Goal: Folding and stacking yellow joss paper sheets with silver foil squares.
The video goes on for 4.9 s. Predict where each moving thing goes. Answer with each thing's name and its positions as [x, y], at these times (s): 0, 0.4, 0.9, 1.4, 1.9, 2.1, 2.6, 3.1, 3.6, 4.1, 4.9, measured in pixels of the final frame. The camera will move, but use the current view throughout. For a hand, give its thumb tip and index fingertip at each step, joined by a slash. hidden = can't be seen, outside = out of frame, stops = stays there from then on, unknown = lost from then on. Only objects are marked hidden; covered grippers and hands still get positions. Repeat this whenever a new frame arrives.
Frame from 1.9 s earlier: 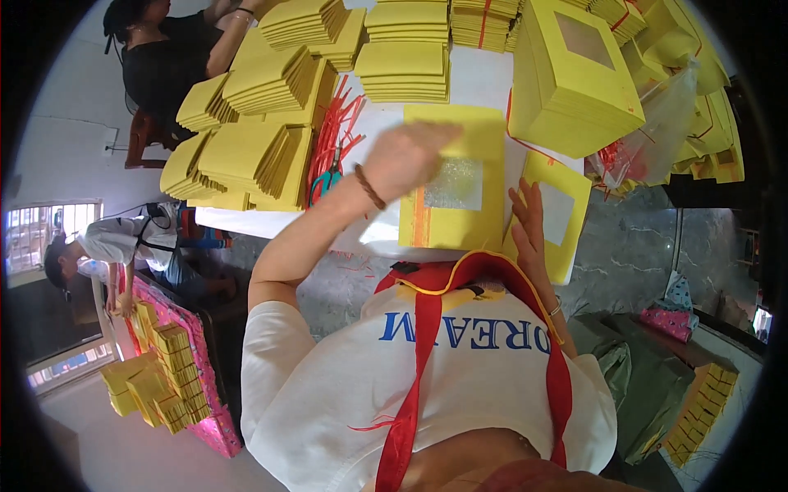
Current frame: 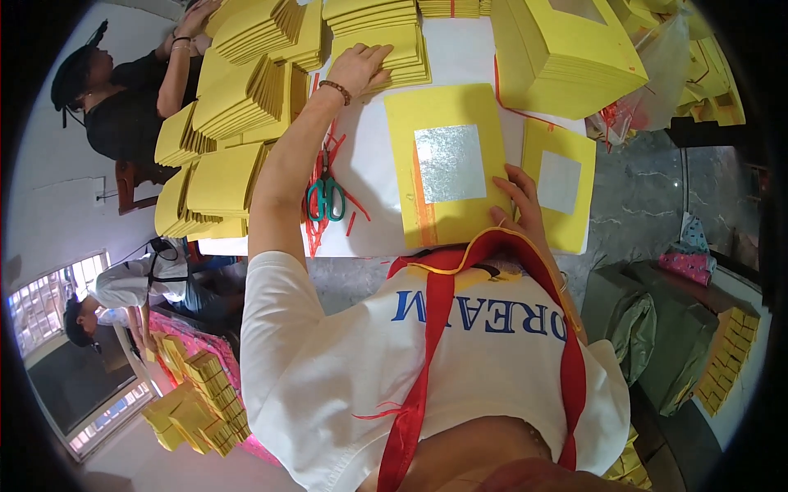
left hand: [387, 71]/[392, 45] [376, 69]/[401, 59] [389, 76]/[401, 62] [382, 70]/[398, 57] [390, 87]/[401, 71] [387, 81]/[399, 68] [385, 84]/[400, 72] [383, 82]/[409, 71] [375, 82]/[398, 40] [392, 175]/[395, 152] [421, 223]/[420, 217]
right hand: [491, 213]/[494, 182] [489, 212]/[493, 181] [490, 212]/[494, 181] [490, 212]/[493, 180] [489, 213]/[493, 182] [490, 212]/[494, 181] [490, 213]/[494, 182] [489, 212]/[492, 180] [494, 208]/[496, 178] [500, 209]/[494, 185] [511, 210]/[491, 186]

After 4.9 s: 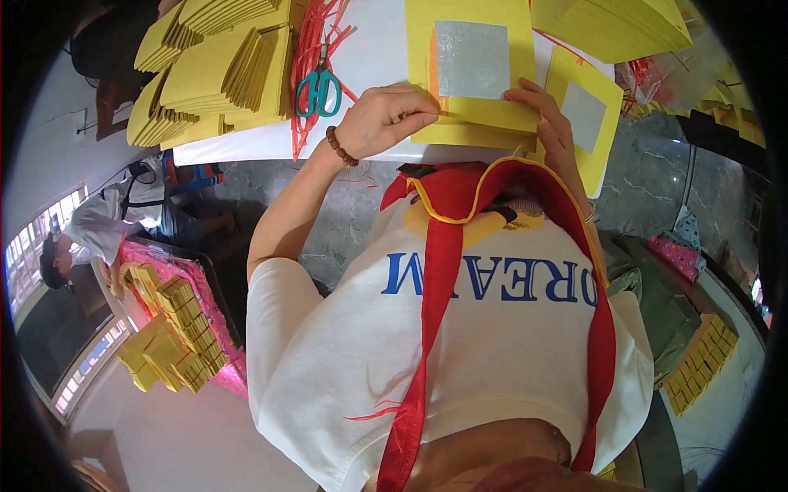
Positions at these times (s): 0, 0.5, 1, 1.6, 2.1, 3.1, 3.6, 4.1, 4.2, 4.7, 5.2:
left hand: [430, 119]/[429, 114] [426, 116]/[427, 113] [426, 108]/[427, 108] [427, 147]/[445, 117] [426, 144]/[442, 117] [421, 147]/[445, 118] [426, 125]/[436, 116] [422, 125]/[424, 120] [419, 123]/[420, 118] [424, 120]/[424, 113] [415, 140]/[430, 120]
right hand: [537, 121]/[514, 95] [536, 121]/[513, 93] [510, 121]/[511, 94] [511, 117]/[512, 104] [511, 119]/[513, 105] [512, 118]/[513, 104] [513, 117]/[513, 102] [517, 135]/[519, 97] [515, 135]/[516, 97] [505, 127]/[512, 87] [511, 124]/[512, 89]

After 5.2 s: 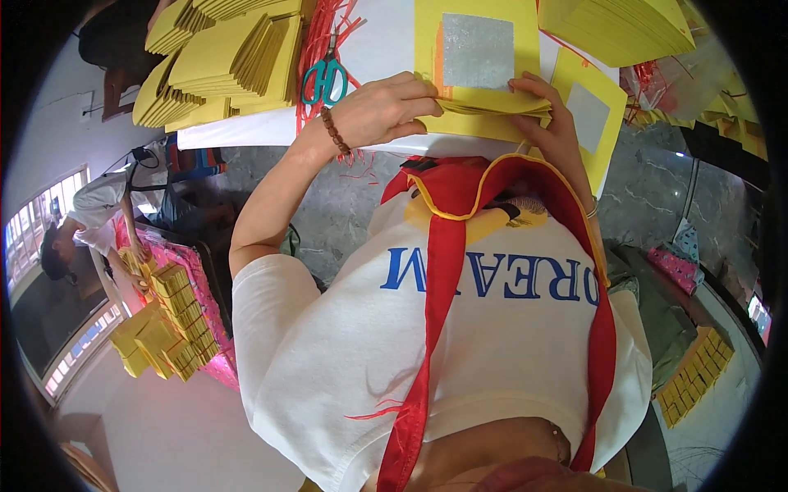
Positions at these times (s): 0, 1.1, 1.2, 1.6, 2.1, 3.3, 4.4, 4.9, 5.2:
yellow joss paper bundle: [477, 54] [477, 55] [477, 56] [476, 55] [477, 56] [478, 55] [478, 51] [483, 90] [486, 101]
left hand: [418, 130]/[434, 111] [416, 117]/[421, 109] [416, 117]/[422, 109] [413, 119]/[420, 112] [418, 121]/[422, 114] [435, 124]/[441, 109] [423, 103]/[438, 58] [414, 103]/[444, 88] [432, 103]/[436, 86]
right hand: [514, 119]/[517, 85] [510, 127]/[518, 79] [509, 126]/[517, 80] [511, 125]/[518, 79] [510, 123]/[518, 78] [510, 122]/[517, 77] [523, 109]/[518, 84] [520, 116]/[520, 94] [520, 124]/[517, 106]

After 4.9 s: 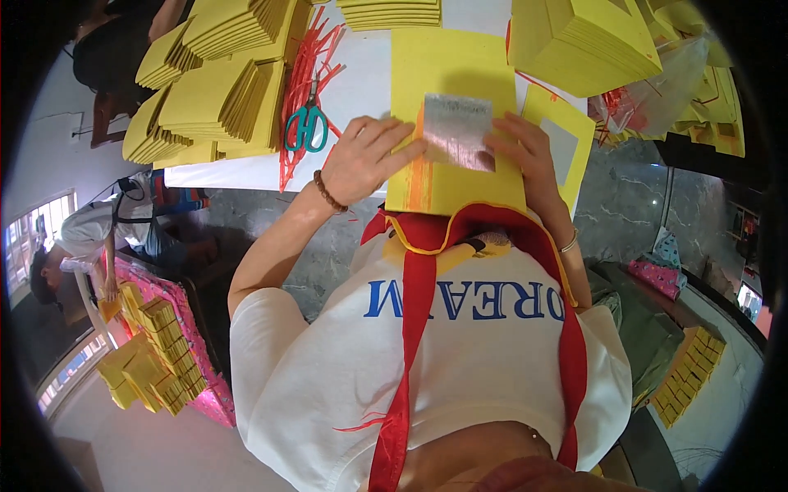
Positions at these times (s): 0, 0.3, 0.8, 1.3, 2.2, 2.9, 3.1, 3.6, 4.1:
yellow joss paper bundle: [456, 138] [458, 146] [451, 108] [452, 104] [452, 110] [451, 117] [450, 114] [434, 17] outside
left hand: [391, 153]/[419, 138] [408, 152]/[411, 135] [405, 116]/[405, 118] [409, 114]/[392, 88] [471, 156]/[475, 110] [456, 166]/[476, 120] [452, 157]/[472, 122] [406, 35]/[438, 4] outside
right hand: [491, 159]/[490, 139] [491, 166]/[487, 149] [492, 134]/[492, 114] [491, 131]/[491, 115] [490, 137]/[495, 122] [461, 181]/[464, 145] [502, 153]/[499, 120] [533, 140]/[529, 121] [517, 138]/[513, 125]

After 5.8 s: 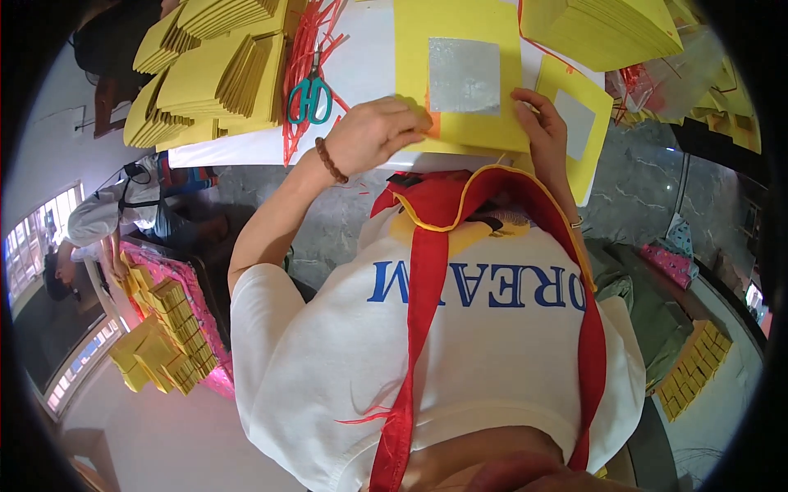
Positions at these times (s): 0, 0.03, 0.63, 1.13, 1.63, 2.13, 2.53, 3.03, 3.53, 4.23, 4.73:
yellow joss paper bundle: [463, 77] [461, 76] [458, 70] [457, 71] [461, 71] [467, 108] [470, 59] [470, 61] [474, 56] [473, 59] [463, 56]
left hand: [416, 145]/[422, 119] [416, 141]/[420, 118] [411, 111]/[412, 113] [409, 115]/[410, 118] [411, 125]/[416, 114] [398, 128]/[425, 115] [415, 78]/[404, 86] [417, 76]/[403, 86] [479, 102]/[481, 70] [466, 121]/[481, 82] [456, 106]/[471, 77]
right hand: [519, 105]/[513, 93] [520, 104]/[513, 92] [513, 123]/[515, 94] [517, 136]/[515, 95] [507, 119]/[511, 103] [507, 132]/[509, 121] [506, 102]/[510, 83] [504, 98]/[510, 77] [503, 94]/[509, 74] [472, 152]/[479, 111] [564, 104]/[551, 81]

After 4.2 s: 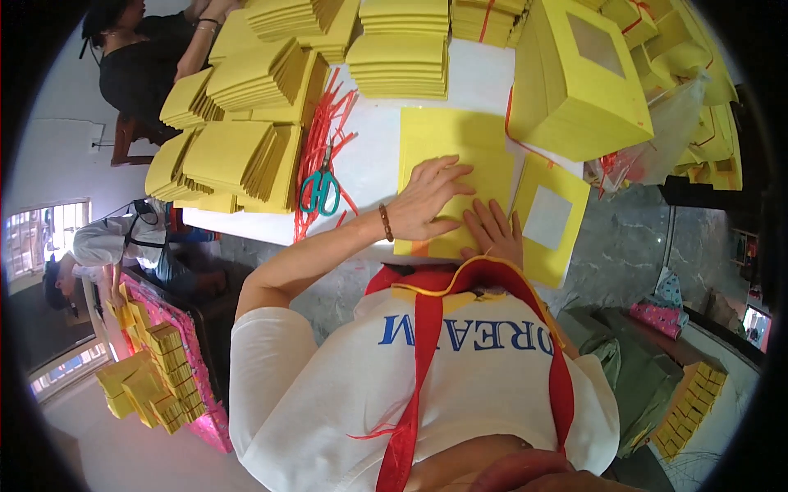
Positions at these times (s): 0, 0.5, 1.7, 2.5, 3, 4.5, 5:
yellow joss paper bundle: [462, 182] [453, 178] [407, 48] stops
stack of unfolded yellow sheets with silver foil: [451, 133] [451, 133] [455, 184] [446, 181] stops
left hand: [455, 225]/[469, 192] [447, 211]/[462, 185] [407, 74]/[408, 51] [391, 71]/[403, 47] [412, 79]/[420, 42] [408, 87]/[430, 74] [404, 90]/[427, 78]
right hand: [459, 250]/[467, 214] [540, 208]/[532, 183] [526, 225]/[502, 201] [516, 213]/[485, 197] [517, 218]/[490, 199] [493, 217]/[485, 202] [491, 218]/[485, 202]

